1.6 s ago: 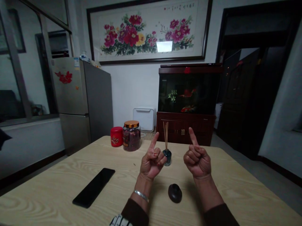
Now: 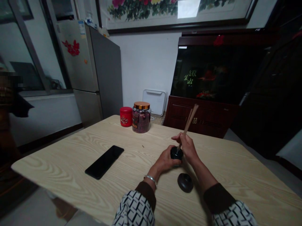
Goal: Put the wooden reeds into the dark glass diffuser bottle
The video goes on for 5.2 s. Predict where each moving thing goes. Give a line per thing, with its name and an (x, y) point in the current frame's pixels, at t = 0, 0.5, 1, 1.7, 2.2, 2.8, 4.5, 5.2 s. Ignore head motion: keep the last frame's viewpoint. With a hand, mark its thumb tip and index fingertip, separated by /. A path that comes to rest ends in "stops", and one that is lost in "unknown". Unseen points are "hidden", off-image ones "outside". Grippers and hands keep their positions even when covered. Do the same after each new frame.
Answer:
dark glass diffuser bottle: (176, 155) (177, 154) (176, 154) (176, 153) (176, 154) (175, 154) (175, 159) (184, 168)
dark round bottle lid: (185, 183) (185, 183) (185, 180) (180, 143) (178, 144) (178, 144) (178, 149) (187, 153)
bunch of wooden reeds: (188, 126) (201, 158) (206, 166) stops
left hand: (181, 162)/(178, 149) (182, 163)/(178, 149) (182, 163)/(177, 148) (182, 163)/(178, 149) (181, 163)/(177, 150) (181, 164)/(177, 150) (180, 171)/(174, 148) (171, 100)/(171, 128)
right hand: (181, 130)/(177, 136) (205, 162)/(206, 163) (186, 191)/(180, 174) (177, 145)/(181, 142) (174, 147)/(176, 141) (176, 150)/(173, 141) (183, 149)/(183, 143) (244, 104)/(229, 134)

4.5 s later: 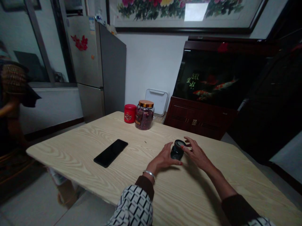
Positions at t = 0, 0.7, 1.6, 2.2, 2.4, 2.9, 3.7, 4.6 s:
dark glass diffuser bottle: (176, 153) (188, 157) (179, 150) stops
dark round bottle lid: (180, 144) (190, 145) (181, 142) (181, 142) (180, 142) (181, 141) (189, 168) (187, 171)
left hand: (181, 164)/(175, 145) (179, 100)/(177, 124) (185, 158)/(180, 147) stops
right hand: (184, 145)/(184, 140) (241, 107)/(227, 132) (175, 142)/(183, 142) (178, 147)/(177, 139) (178, 147)/(176, 133) (178, 145)/(179, 139) (187, 172)/(193, 166) (199, 156)/(197, 158)

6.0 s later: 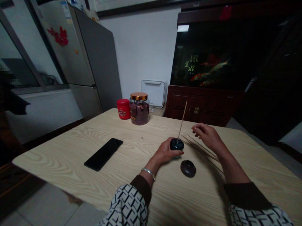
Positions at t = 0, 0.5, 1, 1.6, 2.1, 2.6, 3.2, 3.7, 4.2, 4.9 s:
thin wooden reed: hidden hidden (219, 114) (198, 117) (186, 119) (186, 119) (186, 119) hidden hidden hidden
thin wooden reed: hidden hidden hidden hidden hidden hidden (222, 110) (192, 117) hidden hidden
right hand: (193, 130)/(192, 132) (197, 147)/(196, 148) (213, 118)/(216, 118) (195, 120)/(197, 121) (200, 134)/(201, 136) unknown

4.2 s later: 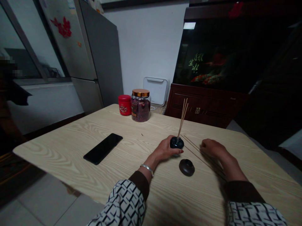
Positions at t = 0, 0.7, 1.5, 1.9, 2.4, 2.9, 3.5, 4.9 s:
thin wooden reed: hidden (202, 133) (195, 117) (185, 121) (185, 121) (185, 121) hidden hidden
thin wooden reed: hidden hidden hidden hidden hidden (206, 122) (203, 111) hidden

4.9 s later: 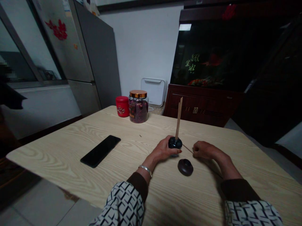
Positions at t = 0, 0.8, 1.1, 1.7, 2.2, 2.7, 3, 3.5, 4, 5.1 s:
dark glass diffuser bottle: (175, 144) (175, 145) (175, 144) (176, 140) (177, 135) (177, 135) (177, 135) (177, 135) (176, 136) (174, 146)
bunch of wooden reeds: hidden hidden (180, 118) (180, 113) (183, 111) (183, 111) (183, 111) (183, 111) (183, 113) (201, 143)
thin wooden reed: (201, 159) (203, 111) (182, 117) hidden hidden hidden hidden hidden hidden hidden
left hand: (182, 152)/(178, 141) (181, 152)/(177, 140) (181, 152)/(177, 140) (170, 148)/(166, 131) (172, 142)/(171, 137) (180, 80)/(176, 35) (177, 117)/(174, 84) (173, 121)/(172, 108) (177, 148)/(169, 130) (179, 157)/(175, 140)
right hand: (197, 155)/(196, 154) (193, 120)/(196, 117) (178, 133)/(180, 132) (175, 140)/(175, 133) (185, 136)/(184, 137) outside (268, 113)/(249, 79) (210, 121)/(203, 114) (174, 137)/(177, 129) (205, 145)/(207, 149)

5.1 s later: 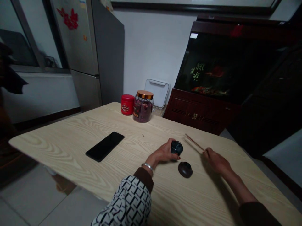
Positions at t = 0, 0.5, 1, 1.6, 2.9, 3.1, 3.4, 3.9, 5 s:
dark round bottle lid: (185, 169) (184, 168) (186, 134) (180, 138) (181, 140) stops
bunch of wooden reeds: (201, 148) (208, 166) stops
right hand: (204, 150)/(205, 154) (187, 171)/(184, 158) (187, 137)/(190, 131) (181, 142)/(177, 134) (185, 130)/(185, 127) (182, 145)/(178, 130) (181, 149)/(181, 126) (181, 135)/(182, 128) (186, 145)/(186, 141)

